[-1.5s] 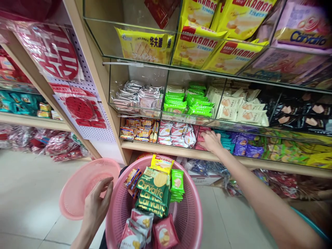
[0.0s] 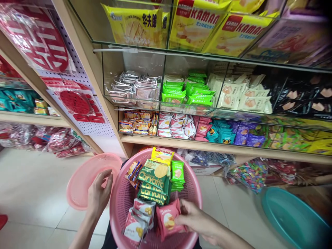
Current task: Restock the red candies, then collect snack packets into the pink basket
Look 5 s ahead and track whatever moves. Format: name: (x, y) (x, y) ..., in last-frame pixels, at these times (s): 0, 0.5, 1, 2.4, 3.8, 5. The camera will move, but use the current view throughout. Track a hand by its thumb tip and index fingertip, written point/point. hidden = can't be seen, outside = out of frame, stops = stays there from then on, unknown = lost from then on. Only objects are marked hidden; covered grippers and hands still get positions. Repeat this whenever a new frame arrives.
pink biscuit packet: (169, 219) (166, 220) (164, 213) stops
pink biscuit packet: hidden hidden hidden (201, 129) (181, 215) (165, 227)
left hand: (112, 177)/(111, 172) (115, 170)/(115, 167) (118, 170)/(117, 167) (116, 172)/(115, 169) (118, 174)/(118, 171) (118, 174)/(118, 170)
right hand: (174, 224)/(171, 211) (171, 224)/(170, 212) (193, 168)/(193, 171) (200, 128)/(200, 124) (185, 208)/(183, 205) (169, 223)/(170, 223)

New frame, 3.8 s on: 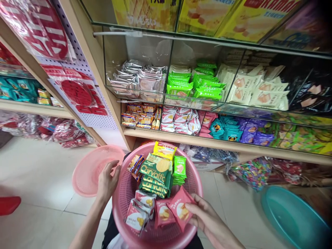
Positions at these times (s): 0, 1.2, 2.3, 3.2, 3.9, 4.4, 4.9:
pink biscuit packet: (182, 209) (165, 218) hidden hidden (166, 221) stops
pink biscuit packet: hidden hidden hidden hidden (219, 119) (208, 153) (170, 188)
left hand: (120, 166)/(120, 163) (120, 166)/(120, 162) (123, 165)/(123, 164) (124, 166)/(124, 164) (123, 166)/(124, 164) (125, 158)/(125, 155) (174, 171)/(177, 172)
right hand: (186, 203)/(184, 199) (169, 215)/(170, 215) (218, 114)/(217, 115) (219, 112)/(220, 114) (226, 119)/(225, 122) (229, 149)/(228, 159) (179, 170)/(182, 177)

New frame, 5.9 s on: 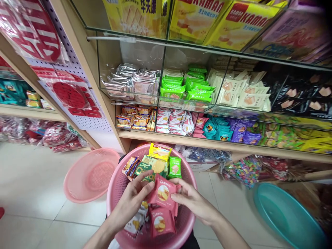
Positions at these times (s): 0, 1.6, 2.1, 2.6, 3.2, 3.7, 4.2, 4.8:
pink biscuit packet: (164, 193) (157, 207) stops
teal snack packet: hidden (210, 128) (210, 128) (211, 127) (210, 127) (211, 128) (218, 132) (183, 194)
left hand: (155, 182)/(154, 172) (146, 186)/(137, 197) unknown
right hand: (171, 196)/(168, 185) (215, 143)/(220, 139) (214, 129)/(222, 126) (210, 130)/(216, 128) (208, 129)/(213, 131) (210, 128)/(213, 130) (220, 133)/(219, 136) (184, 195)/(191, 195)

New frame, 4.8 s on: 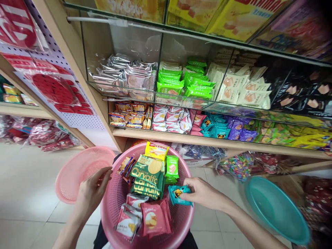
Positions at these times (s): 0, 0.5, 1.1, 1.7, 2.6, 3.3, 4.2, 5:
teal snack packet: (180, 195) (172, 193) (172, 195) (172, 197) hidden hidden hidden hidden
right hand: (182, 196)/(188, 195) (176, 196)/(176, 191) (176, 200)/(176, 195) (173, 198)/(173, 191) (177, 193)/(172, 185) (176, 193)/(172, 188) (173, 195)/(168, 192) (176, 198)/(170, 191)

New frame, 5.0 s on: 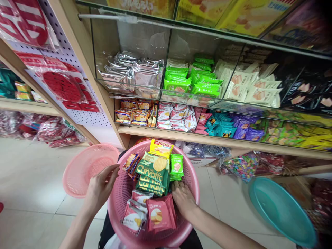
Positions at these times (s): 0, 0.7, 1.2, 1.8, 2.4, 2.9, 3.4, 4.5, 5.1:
teal snack packet: hidden hidden hidden (214, 122) (213, 122) (212, 122) (219, 125) (190, 183) (189, 190)
right hand: (180, 195)/(174, 188) (179, 191)/(172, 187) (182, 198)/(172, 187) (217, 124)/(219, 121) (211, 123)/(215, 122) (211, 121)/(214, 119) (221, 122)/(227, 121) (195, 181)/(192, 170) (189, 189)/(186, 181)

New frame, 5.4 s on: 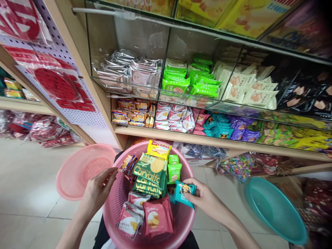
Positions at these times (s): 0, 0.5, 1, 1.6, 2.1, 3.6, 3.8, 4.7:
teal snack packet: (185, 194) (186, 193) (200, 204) (197, 202) (192, 206) (189, 191) (188, 193) (174, 193)
bright green snack packet: (174, 173) (174, 173) hidden hidden (188, 176) (174, 161) stops
left hand: (117, 174)/(118, 171) (149, 174)/(152, 172) (179, 179)/(178, 178) (180, 187)/(179, 189) (183, 168)/(182, 164) unknown
right hand: (185, 195)/(182, 188) (187, 193)/(184, 185) (203, 202)/(196, 193) (202, 201)/(194, 192) (197, 204)/(190, 186) (188, 191)/(184, 182) (188, 192)/(184, 184) (173, 191)/(171, 186)

